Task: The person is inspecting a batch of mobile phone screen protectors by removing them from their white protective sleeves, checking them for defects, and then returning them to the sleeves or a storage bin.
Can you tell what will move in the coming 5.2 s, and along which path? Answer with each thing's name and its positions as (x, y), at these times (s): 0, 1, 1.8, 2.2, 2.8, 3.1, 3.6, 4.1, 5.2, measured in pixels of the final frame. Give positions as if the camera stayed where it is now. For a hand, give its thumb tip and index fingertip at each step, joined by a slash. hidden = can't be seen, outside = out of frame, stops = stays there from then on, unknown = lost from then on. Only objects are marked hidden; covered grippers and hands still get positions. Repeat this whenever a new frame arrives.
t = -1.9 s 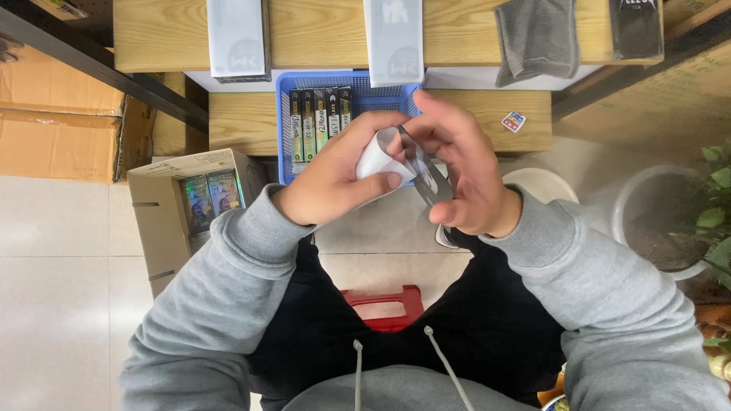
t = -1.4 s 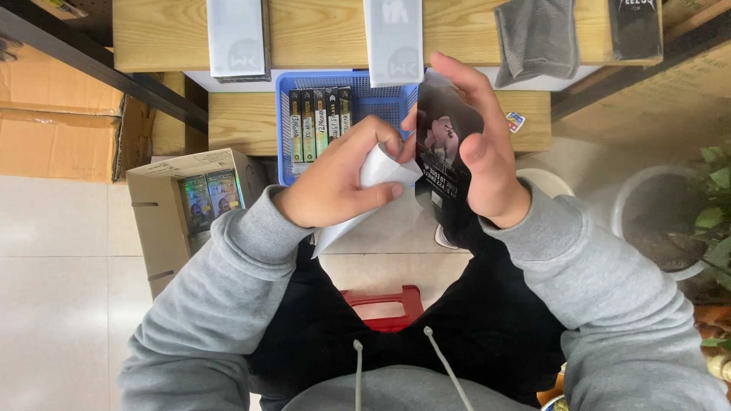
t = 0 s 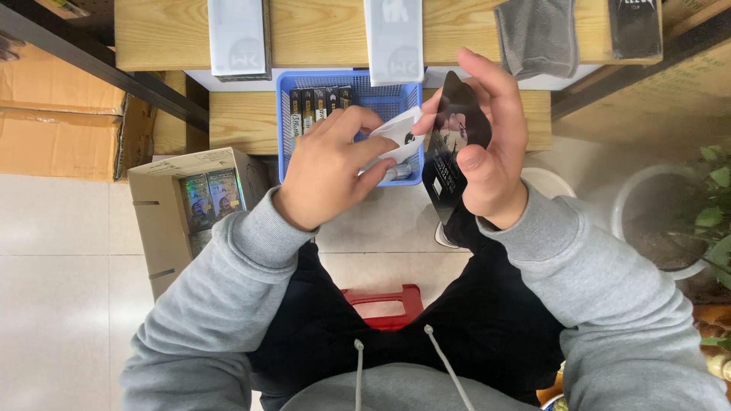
black glass screen protector: (453, 148) (438, 159) (426, 156) (454, 145) (452, 151) (439, 154) (440, 153) (472, 110) (445, 115)
white protective sleeve: (394, 139) (391, 150) (392, 157) (403, 157) (382, 178) (382, 174) (385, 187) (384, 189) hidden
left hand: (392, 157)/(386, 147) (374, 145)/(380, 155) (378, 157)/(384, 162) (391, 160)/(395, 153) (393, 144)/(393, 139) (392, 147)/(391, 131) (376, 146)/(385, 154) (380, 153)/(389, 157) (395, 155)/(394, 153)
right hand: (465, 155)/(461, 57) (443, 178)/(431, 87) (414, 153)/(414, 83) (488, 90)/(451, 51) (486, 108)/(446, 61) (450, 138)/(425, 75) (453, 127)/(420, 77) (550, 46)/(509, 31) (470, 61)/(498, 46)

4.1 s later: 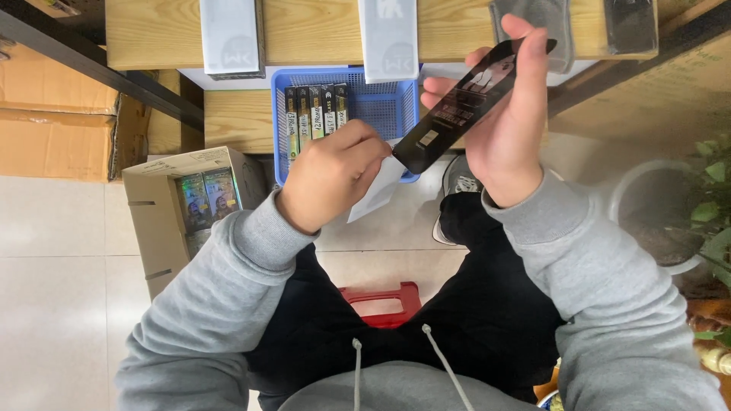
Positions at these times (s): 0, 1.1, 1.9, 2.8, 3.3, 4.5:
black glass screen protector: (466, 105) (439, 110) (379, 108) hidden hidden hidden
white protective sleeve: (379, 186) hidden (352, 188) (358, 173) (363, 170) (381, 173)
left hand: (375, 150)/(384, 153) (390, 152)/(389, 150) (364, 124)/(334, 120) (359, 107)/(354, 106) (349, 104)/(356, 103) (372, 194)/(423, 193)
right hand: (543, 39)/(503, 25) (464, 56)/(491, 40) (375, 158)/(381, 75) (381, 141)/(371, 109) (384, 134)/(384, 104) (428, 122)/(430, 109)

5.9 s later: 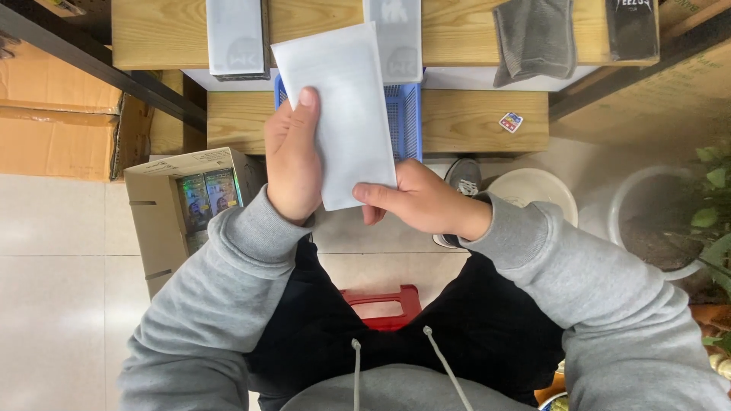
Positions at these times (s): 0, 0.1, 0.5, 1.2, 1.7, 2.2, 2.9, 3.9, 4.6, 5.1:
white protective sleeve: (340, 116) (337, 124) (344, 158) (382, 202) (380, 197) (343, 157) (381, 203) (425, 148) (380, 203) (371, 175)
left hand: (306, 84)/(341, 99) (294, 76)/(328, 99) (282, 87)/(319, 101) (374, 133)/(386, 140) (383, 135)/(382, 134) (306, 88)/(308, 95) (382, 140)/(384, 141) (411, 207)/(404, 210) (380, 133)/(377, 159) (346, 97)/(351, 122)
right hand: (356, 192)/(366, 218) (352, 197)/(365, 221) (353, 222)/(362, 235) (382, 162)/(394, 190) (403, 129)/(404, 153) (359, 247)/(369, 256) (378, 163)/(377, 181) (464, 76)/(467, 119) (390, 145)/(428, 177) (375, 160)/(386, 173)

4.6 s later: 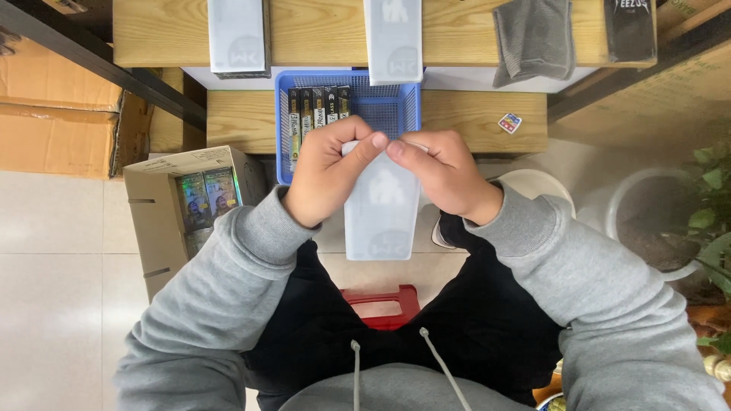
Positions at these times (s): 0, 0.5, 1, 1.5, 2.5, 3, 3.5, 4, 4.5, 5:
white protective sleeve: (382, 200) (373, 172) (372, 113) (234, 11) (235, 18) stops
left hand: (382, 131)/(378, 157) (348, 95)/(353, 120) (362, 118)/(335, 67) (209, 24)/(225, 9) (336, 55)/(317, 17) (348, 102)/(352, 55) (355, 105)/(357, 47) (365, 101)/(356, 31) (370, 105)/(370, 40) (382, 68)/(374, 48)
right hand: (392, 143)/(429, 175) (376, 158)/(387, 171) (382, 133)/(386, 157) (393, 152)/(394, 144) (407, 110)/(429, 127) (416, 92)/(429, 89) (407, 63)/(432, 42) (379, 55)/(420, 23) (398, 45)/(421, 17) (408, 38)/(413, 37)

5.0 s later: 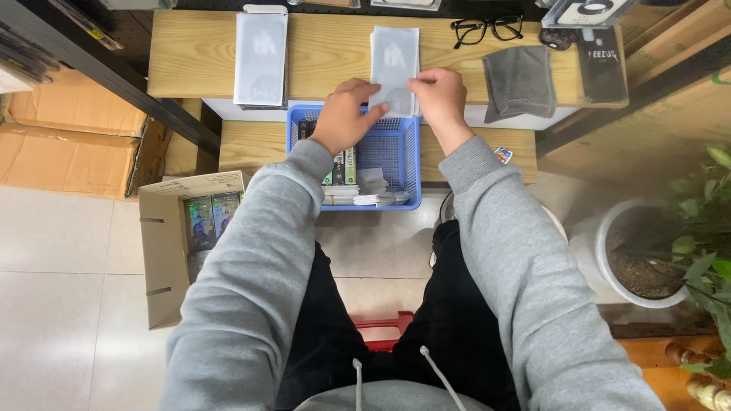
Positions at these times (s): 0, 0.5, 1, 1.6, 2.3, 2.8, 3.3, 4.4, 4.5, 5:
white protective sleeve: (394, 71) (389, 60) (369, 92) (389, 118) (392, 119) (390, 116) (401, 147) (432, 217) (431, 212) (411, 244)
black glass screen protector: hidden hidden hidden hidden (396, 56) (392, 43) (407, 67) (485, 93) (488, 95) (411, 167)
left hand: (386, 104)/(379, 87) (371, 87)/(375, 66) (354, 77)/(371, 80) (369, 68)/(424, 94) (362, 82)/(431, 118) (374, 79)/(426, 129) (387, 111)/(430, 125) (423, 210)/(472, 215) (430, 191)/(478, 195) (384, 131)/(457, 156)
right hand: (409, 80)/(413, 79) (401, 67)/(405, 84) (373, 126)/(371, 141) (372, 172)/(374, 186) (369, 170)/(372, 178) (373, 166)/(369, 157) (451, 76)/(418, 79) (558, 37)/(504, 36) (558, 41)/(507, 40) (468, 80)/(408, 94)

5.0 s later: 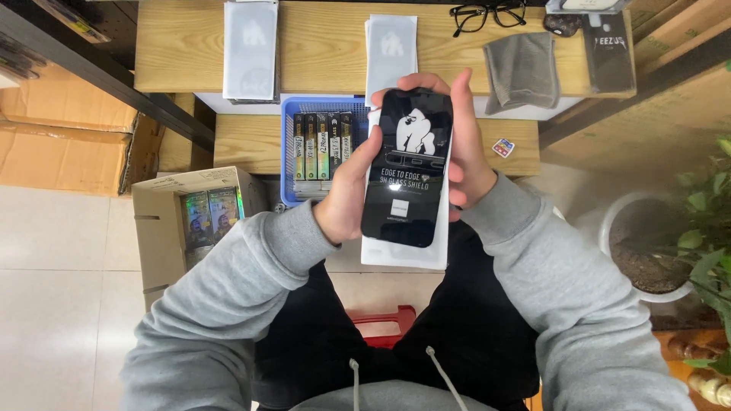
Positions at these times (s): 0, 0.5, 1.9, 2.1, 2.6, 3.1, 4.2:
white protective sleeve: (404, 253) (390, 239) (296, 71) (279, 65) (315, 80) (343, 94) (323, 82)
black glass screen protector: (407, 168) (389, 157) (343, 134) (329, 124) (358, 146) (375, 160) (358, 148)
left hand: (377, 129)/(455, 156) (351, 115)/(428, 124) (293, 86)/(362, 81) (274, 79)/(365, 94) (315, 97)/(377, 90) (341, 108)/(415, 138) (323, 100)/(380, 84)
right hand: (467, 73)/(403, 89) (439, 103)/(411, 59) (381, 229)/(335, 173) (373, 253)/(325, 201) (376, 215)/(334, 165) (418, 156)/(389, 85) (375, 210)/(335, 154)

